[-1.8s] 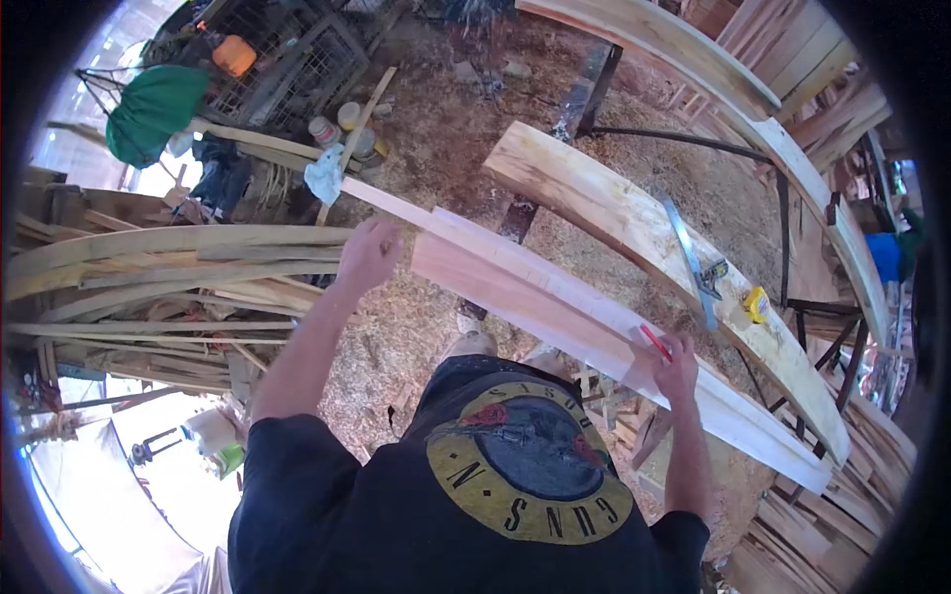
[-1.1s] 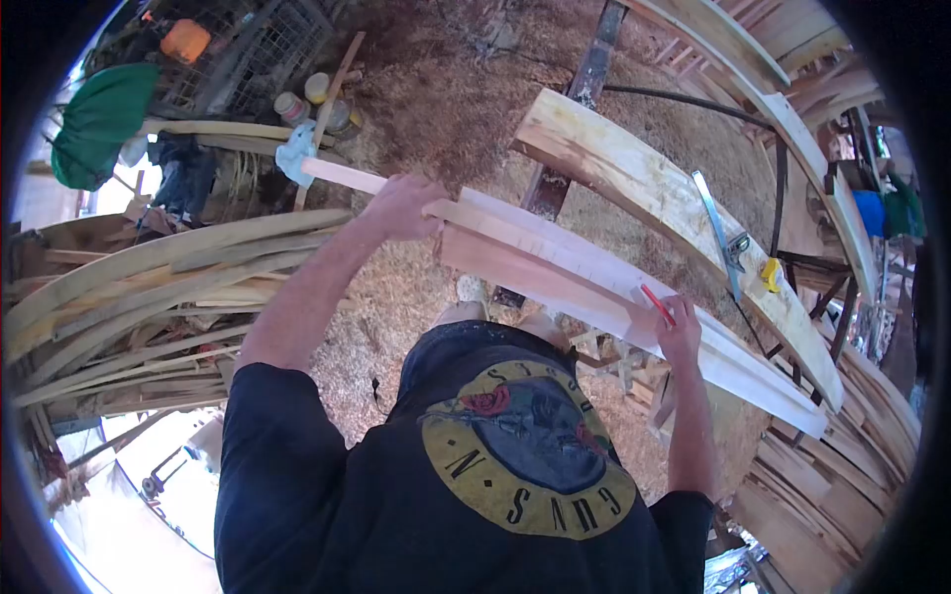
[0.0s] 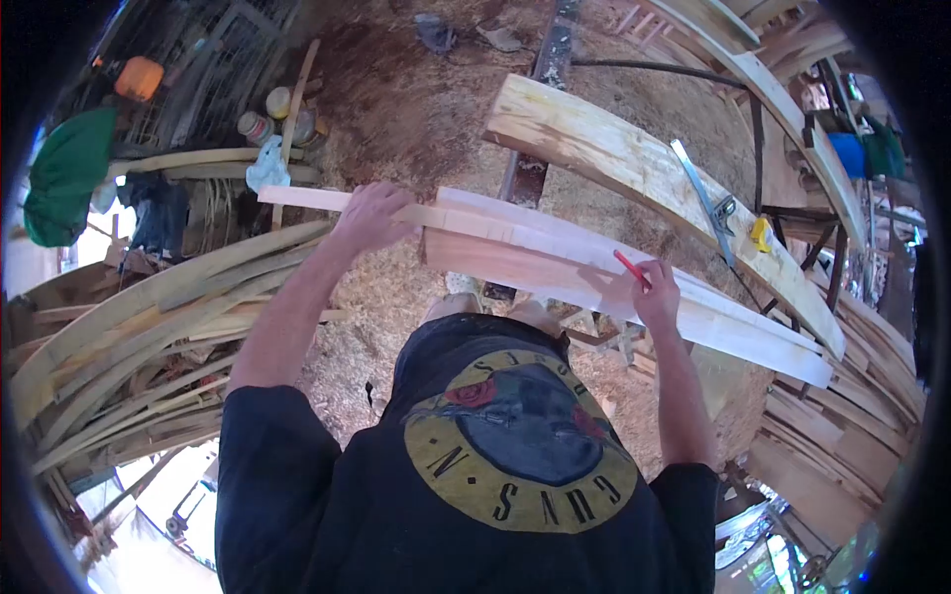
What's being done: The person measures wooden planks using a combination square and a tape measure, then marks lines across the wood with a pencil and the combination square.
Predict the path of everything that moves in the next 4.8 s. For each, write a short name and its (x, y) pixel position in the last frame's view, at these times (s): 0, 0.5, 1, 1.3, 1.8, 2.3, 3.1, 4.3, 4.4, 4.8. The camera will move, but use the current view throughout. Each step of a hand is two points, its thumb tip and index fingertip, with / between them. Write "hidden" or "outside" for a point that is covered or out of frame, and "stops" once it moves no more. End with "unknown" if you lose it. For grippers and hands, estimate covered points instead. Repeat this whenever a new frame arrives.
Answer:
left hand: (414, 231)/(411, 204) (392, 229)/(390, 199) (411, 236)/(417, 207) (419, 238)/(423, 209) stops
right hand: (640, 281)/(642, 270) (641, 289)/(645, 268) (630, 290)/(636, 270) (624, 289)/(630, 268) stops

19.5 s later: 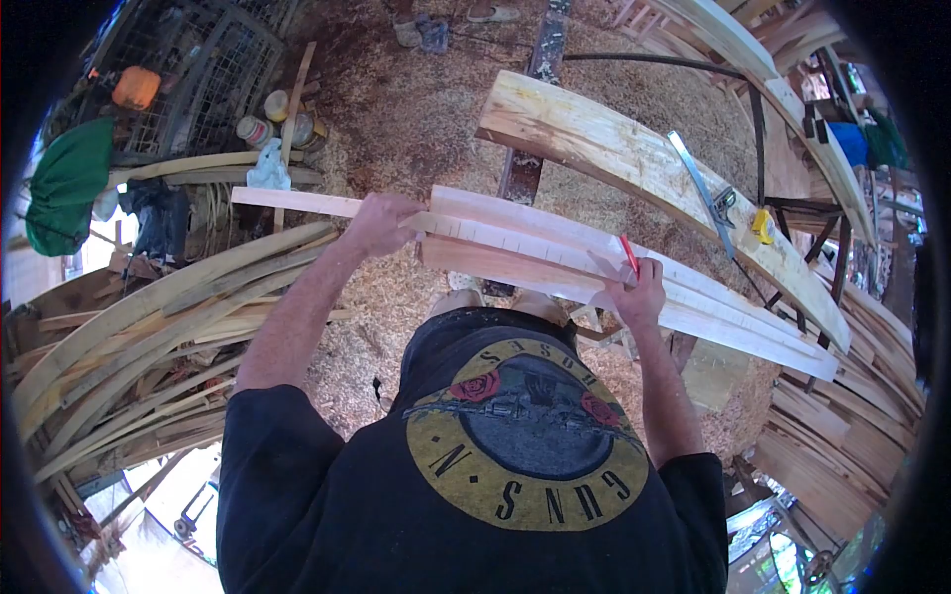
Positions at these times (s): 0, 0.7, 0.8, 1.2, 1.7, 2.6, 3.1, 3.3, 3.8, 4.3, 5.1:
red carpenter pencil: (630, 255) (629, 254) (629, 254) (671, 258) (535, 226) (509, 217) (508, 217) (509, 217) (513, 216) (643, 269) (694, 342)
long thin wooden strip: (525, 242) (524, 243) (523, 243) (520, 242) (511, 237) (509, 237) (510, 236) (510, 236) (511, 237) (525, 238) (631, 275)
left hand: (414, 234)/(420, 208) (414, 235)/(421, 207) (415, 236)/(421, 208) (419, 237)/(423, 211) (413, 233)/(420, 212) (417, 230)/(422, 212) (416, 231)/(422, 211) (418, 233)/(422, 209) (416, 236)/(422, 210) (424, 221)/(427, 191) (402, 324)/(399, 320)
right hand: (619, 283)/(634, 264) (619, 282)/(633, 264) (619, 282)/(633, 264) (650, 239)/(641, 227) (495, 212)/(490, 213) (475, 212)/(479, 213) (474, 213)/(479, 214) (474, 213)/(479, 214) (477, 210)/(480, 215) (618, 274)/(613, 268) (690, 344)/(689, 341)

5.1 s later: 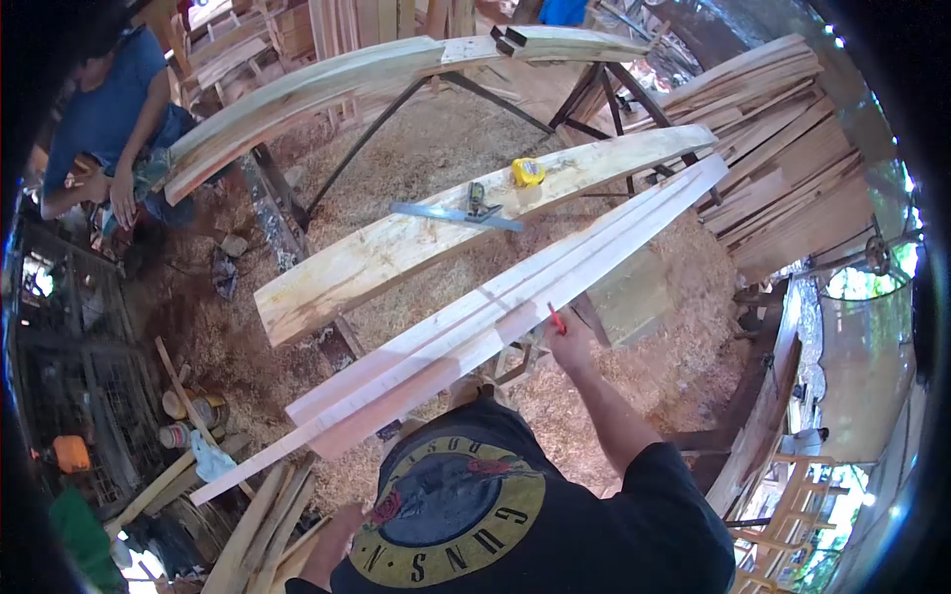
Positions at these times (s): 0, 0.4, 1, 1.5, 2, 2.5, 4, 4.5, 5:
red carpenter pencil: (556, 318) (536, 193) (510, 165) (509, 163) (533, 142) (511, 278) (631, 244) (613, 247) (625, 220)
yellow tape measure: (526, 172) (526, 172) (517, 174) (517, 172) (531, 151) (514, 323) (465, 389) (468, 360) (472, 333)
left hand: (367, 500)/(365, 498) (391, 449)/(391, 463) (464, 403)/(470, 407) (704, 386)/(670, 304) (477, 375)/(470, 360) (533, 325)/(492, 275) (462, 412)/(441, 401) (469, 373)/(449, 360) (441, 342)/(426, 339)
right hand: (553, 323)/(552, 321) (541, 208)/(543, 186) (524, 185)/(507, 155) (522, 186)/(507, 157) (521, 159)/(530, 144) (504, 294)/(488, 298) (621, 246)/(609, 261) (607, 246)/(598, 256) (622, 221)/(612, 228)

